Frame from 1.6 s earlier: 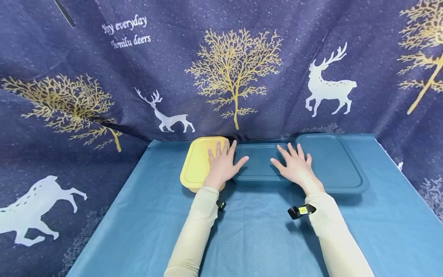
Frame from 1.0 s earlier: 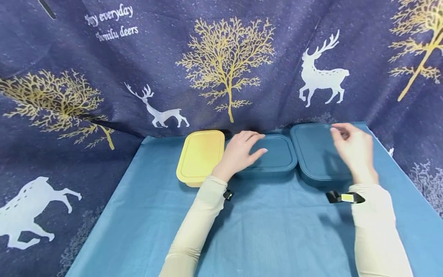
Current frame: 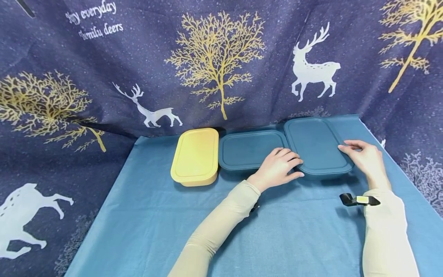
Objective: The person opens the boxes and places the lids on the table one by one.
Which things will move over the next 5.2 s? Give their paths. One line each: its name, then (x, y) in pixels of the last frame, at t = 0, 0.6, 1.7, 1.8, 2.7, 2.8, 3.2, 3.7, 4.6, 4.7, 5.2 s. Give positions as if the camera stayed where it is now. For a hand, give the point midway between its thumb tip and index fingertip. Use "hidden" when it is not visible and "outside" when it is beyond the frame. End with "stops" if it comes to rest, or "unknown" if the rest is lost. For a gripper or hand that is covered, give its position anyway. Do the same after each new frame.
large teal lid: (318, 146) (320, 147) (326, 150) (327, 150) (333, 154) (333, 153) (335, 154) (336, 154) stops
large teal box: (322, 176) (324, 178) (328, 182) (329, 181) (331, 182) (331, 182) (328, 179) (330, 178) (333, 173) stops
left hand: (303, 170) (307, 173) (307, 161) (308, 162) (319, 169) (319, 169) (302, 152) (301, 153) (306, 160) (305, 157) (302, 154)
right hand: (342, 143) (344, 144) (358, 152) (356, 152) unknown

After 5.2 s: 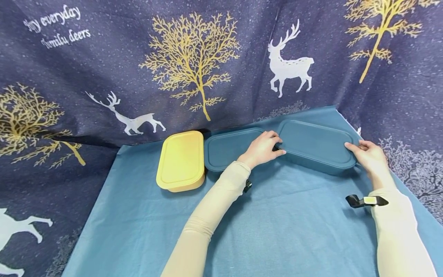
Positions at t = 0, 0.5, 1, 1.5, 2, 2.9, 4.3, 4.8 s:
large teal lid: (318, 144) (315, 139) (316, 138) (316, 138) (315, 135) stops
large teal box: (315, 165) (314, 160) (316, 158) (316, 158) (317, 156) stops
left hand: (284, 148) (286, 152) (290, 154) (289, 152) (292, 151) (296, 142) (289, 147) (288, 147)
right hand: (356, 141) (351, 132) (349, 127) (351, 129) (349, 126) (349, 125) (341, 109) (315, 124)

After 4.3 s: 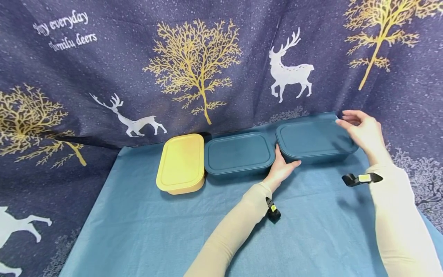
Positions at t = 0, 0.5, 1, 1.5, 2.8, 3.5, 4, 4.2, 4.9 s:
large teal box: (319, 158) (317, 159) (315, 159) (312, 156) hidden (308, 156) (309, 156) (305, 157) (306, 162)
right hand: (341, 115) (315, 129) (303, 147) (300, 155) (301, 153) (302, 148) (305, 148) (306, 152) (307, 160)

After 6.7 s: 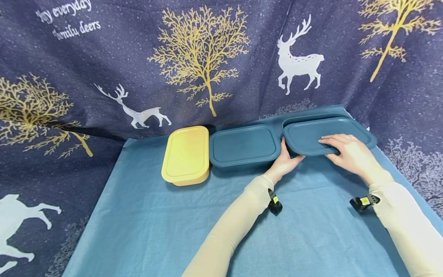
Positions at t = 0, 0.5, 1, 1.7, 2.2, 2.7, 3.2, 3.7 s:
large teal lid: (329, 136) (327, 136) (320, 135) (322, 122) (340, 113) (352, 127) (361, 147) (359, 164)
large teal box: (315, 118) (318, 122) (321, 127) (317, 145) (305, 139) (300, 134) (308, 131) (316, 128)
right hand: (323, 148) (323, 144) (325, 136) (341, 117) (365, 107) (377, 115) (379, 133) (373, 148)

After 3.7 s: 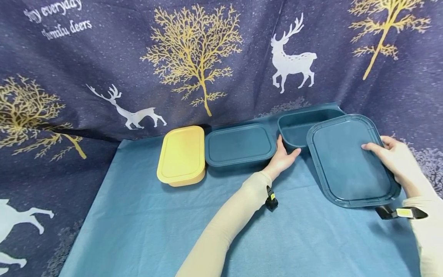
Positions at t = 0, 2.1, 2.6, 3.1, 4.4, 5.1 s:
large teal lid: (353, 161) (353, 189) (354, 191) stops
large teal box: (310, 126) (317, 130) stops
left hand: (289, 140) (290, 140) (291, 140) (299, 134) (204, 127) (221, 148)
right hand: (366, 145) (363, 171) unknown

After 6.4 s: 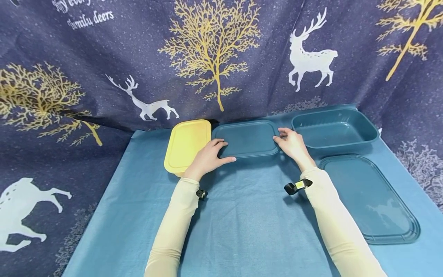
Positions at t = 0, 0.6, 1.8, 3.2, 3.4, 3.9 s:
medium teal lid: (246, 139) (247, 139) (249, 138) (250, 136) (249, 134) (250, 131)
right hand: (277, 132) (278, 132) (274, 148) stops

